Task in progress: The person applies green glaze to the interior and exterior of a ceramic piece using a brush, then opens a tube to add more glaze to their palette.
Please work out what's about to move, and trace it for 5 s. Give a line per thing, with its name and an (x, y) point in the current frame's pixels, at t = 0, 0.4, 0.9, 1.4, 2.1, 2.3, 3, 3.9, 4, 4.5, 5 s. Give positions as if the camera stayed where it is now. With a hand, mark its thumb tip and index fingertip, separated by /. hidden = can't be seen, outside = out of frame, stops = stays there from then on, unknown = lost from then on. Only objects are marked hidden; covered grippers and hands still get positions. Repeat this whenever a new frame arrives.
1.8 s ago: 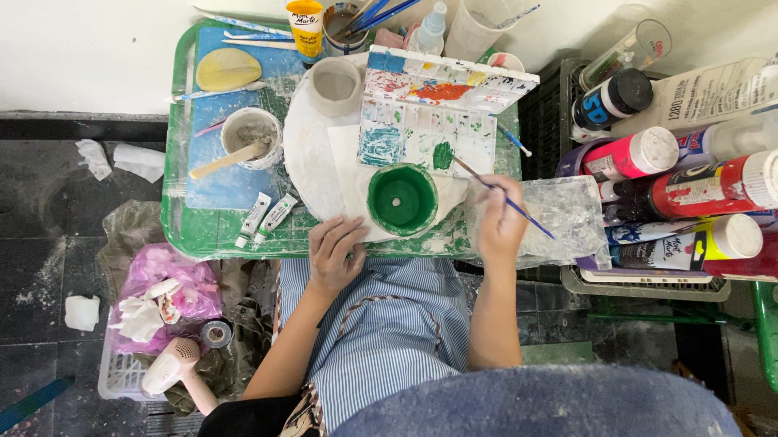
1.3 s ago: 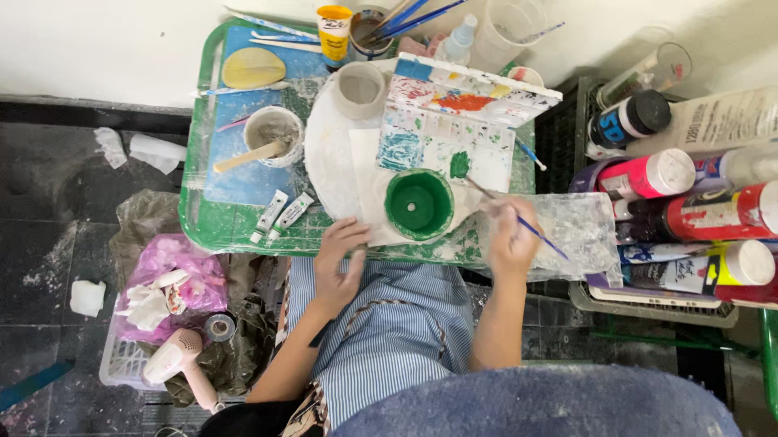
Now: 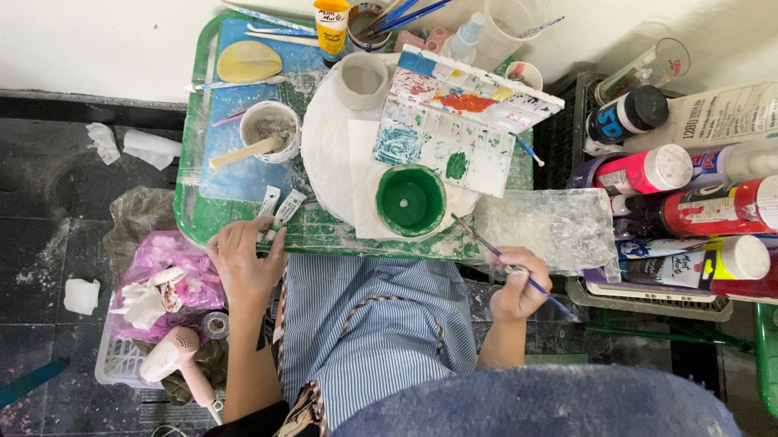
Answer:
blue-handled paintbrush: (514, 267) (520, 208) (510, 174) (505, 187) (493, 164) (488, 162) (457, 150) stops
small white tube of bright green paint: (287, 210) (284, 212) (279, 211) (307, 217) (313, 222) (315, 222) (316, 222) (435, 260) (438, 259) (436, 262) (429, 263)
left hand: (282, 234)/(269, 220) (281, 235)/(267, 224) (260, 229)/(253, 221) (274, 231)/(264, 215) (282, 234)/(271, 220) (284, 234)/(274, 219) (284, 236)/(276, 221) (408, 282)/(392, 263) (413, 280)/(396, 264) (401, 278)/(397, 265) (408, 283)/(389, 268)
right hand: (519, 266)/(509, 257) (523, 202)/(514, 205) (534, 174)/(558, 164) (538, 191)/(532, 185) (537, 151)/(523, 154) (517, 159)/(512, 149) (495, 144)/(491, 148) (476, 260)/(448, 246) (469, 258)/(447, 249) (454, 262)/(440, 259) (450, 260)/(434, 267)

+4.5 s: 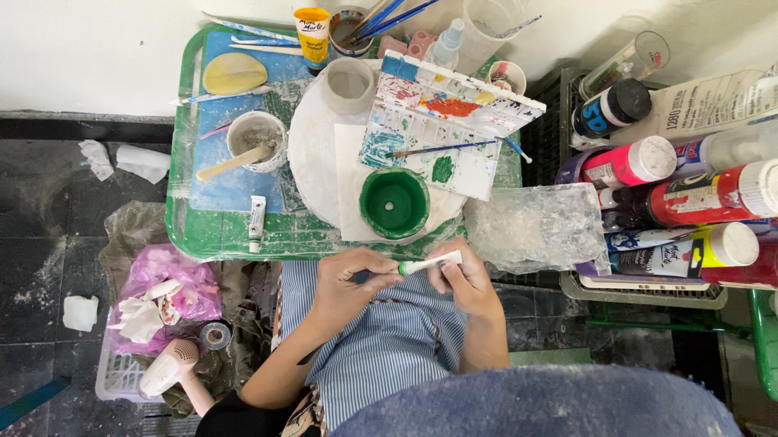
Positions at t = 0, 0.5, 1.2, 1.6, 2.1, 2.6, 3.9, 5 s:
small white tube of bright green paint: (430, 262) (423, 263) (427, 257) (434, 276) (461, 270) (468, 149) (470, 144) (486, 193)
left hand: (396, 279)/(392, 267) (402, 284)/(383, 270) (392, 268)/(387, 277) (400, 272)/(390, 295) (381, 264)/(366, 292) (288, 208)/(304, 229) (296, 209)/(307, 230) (323, 235)/(320, 214)
right hand: (448, 262)/(434, 259) (444, 260)/(428, 267) (442, 261)/(436, 244) (417, 283)/(418, 280) (458, 271)/(456, 272) (460, 152)/(465, 145) (464, 142)/(474, 134) (486, 189)/(487, 185)

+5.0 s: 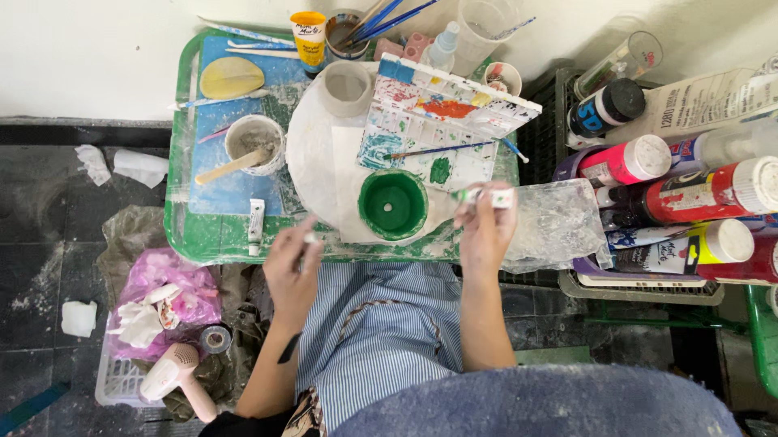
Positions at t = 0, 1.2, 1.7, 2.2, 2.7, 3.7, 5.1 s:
small white tube of bright green paint: (484, 197) (425, 258) (418, 261) (412, 263) (384, 277) (293, 239) (282, 210)
small white tube of dark green paint: (255, 223) (255, 223) (255, 223) (255, 223) (255, 223) (255, 223) (391, 277)
left hand: (322, 241)/(318, 219) (396, 278)/(384, 265) (381, 272)/(380, 262) (382, 280)/(374, 258) (349, 284)/(347, 270) (283, 256)/(268, 250) (365, 278)/(354, 303)
right hand: (483, 192)/(484, 189) (418, 256)/(422, 250) (412, 259)/(416, 254) (404, 260)/(406, 254) (376, 273)/(378, 264) (346, 293)/(335, 269) (391, 283)/(386, 274)

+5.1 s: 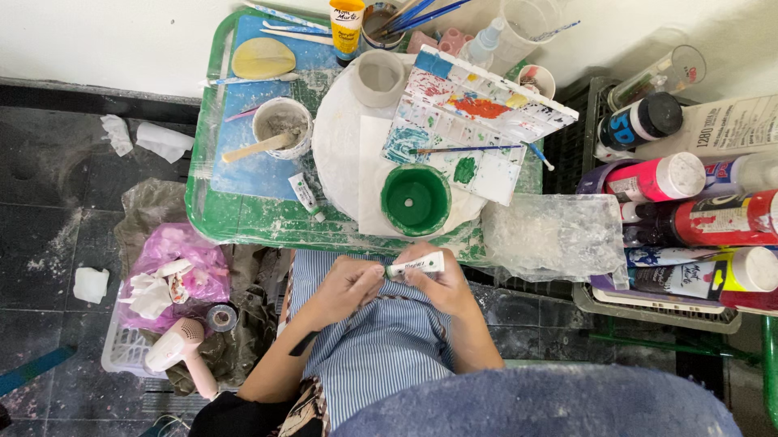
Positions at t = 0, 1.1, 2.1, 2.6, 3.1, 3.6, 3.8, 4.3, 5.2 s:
small white tube of dark green paint: (416, 266) (506, 153) (505, 151) (505, 151) (502, 153) (525, 173) (510, 198) (460, 241) (456, 243)
left hand: (380, 267)/(366, 290) (262, 178)/(280, 206) (262, 179)/(280, 207) (262, 179)/(280, 208) (264, 179)/(281, 208) (278, 191)/(296, 207) (354, 236)/(355, 231) (416, 260)/(413, 238) (410, 254)/(409, 231)
right hand: (406, 274)/(401, 264) (495, 148)/(490, 156) (496, 147)/(490, 155) (497, 148)/(490, 155) (490, 149)/(492, 151) (525, 170)/(514, 166) (511, 195)/(498, 191) (464, 240)/(449, 236) (446, 243)/(440, 238)

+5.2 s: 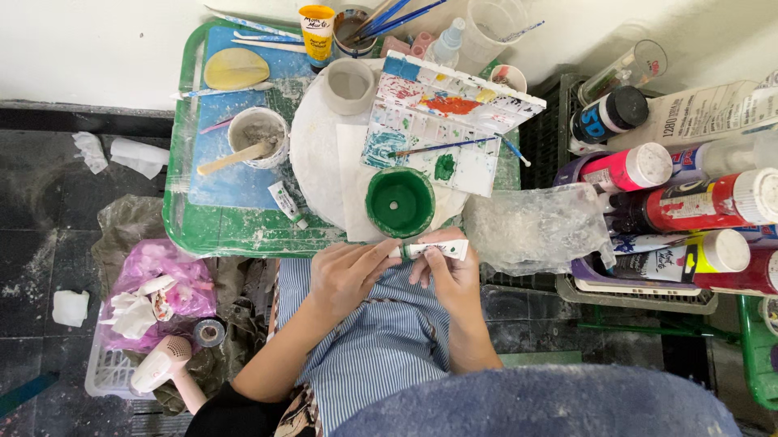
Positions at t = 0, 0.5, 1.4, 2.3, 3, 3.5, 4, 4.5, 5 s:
blue-handled paintbrush: (445, 146) (445, 146) (445, 146) (445, 146) (445, 146) (451, 148) (496, 183) (509, 202) (498, 207)
small white tube of dark green paint: (435, 250) (432, 261) (441, 256) (437, 262) (258, 202) stops
left hand: (397, 261)/(393, 238) (394, 261)/(386, 252) (403, 269)/(400, 257) (404, 278)/(399, 260) (256, 233)/(244, 236) (280, 221)/(267, 214) (321, 208)/(314, 197) (328, 210)/(319, 188) (328, 209)/(319, 188)
right hand: (432, 247)/(426, 243) (427, 257)/(425, 251) (436, 252)/(431, 249) (436, 259)/(431, 256) (488, 165)/(484, 152) (471, 152)/(475, 144) (513, 211)/(518, 205) (533, 214)/(526, 209) (514, 216)/(504, 209)

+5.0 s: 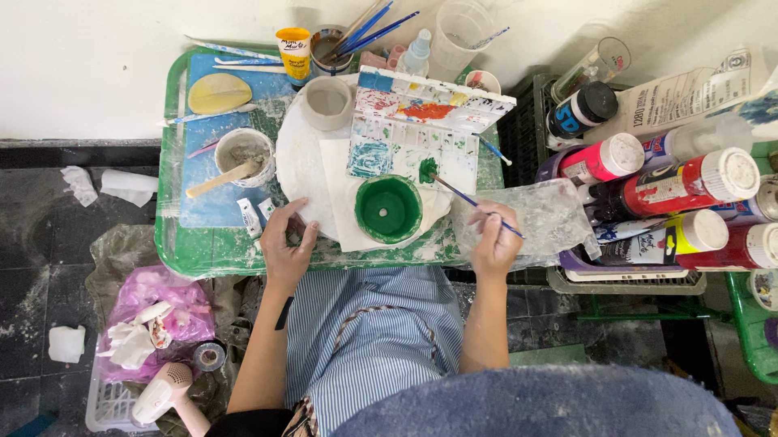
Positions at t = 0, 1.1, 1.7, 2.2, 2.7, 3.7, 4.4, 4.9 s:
blue-handled paintbrush: (478, 206) (478, 203) (486, 194) (482, 196) (469, 201) (474, 204) (482, 205) (498, 217)
right hand: (496, 214)/(486, 208) (498, 209)/(486, 203) (504, 205)/(492, 199) (498, 204)/(484, 196) (489, 208)/(477, 203) (487, 212)/(476, 205) (493, 209)/(480, 202) (511, 223)/(516, 223)

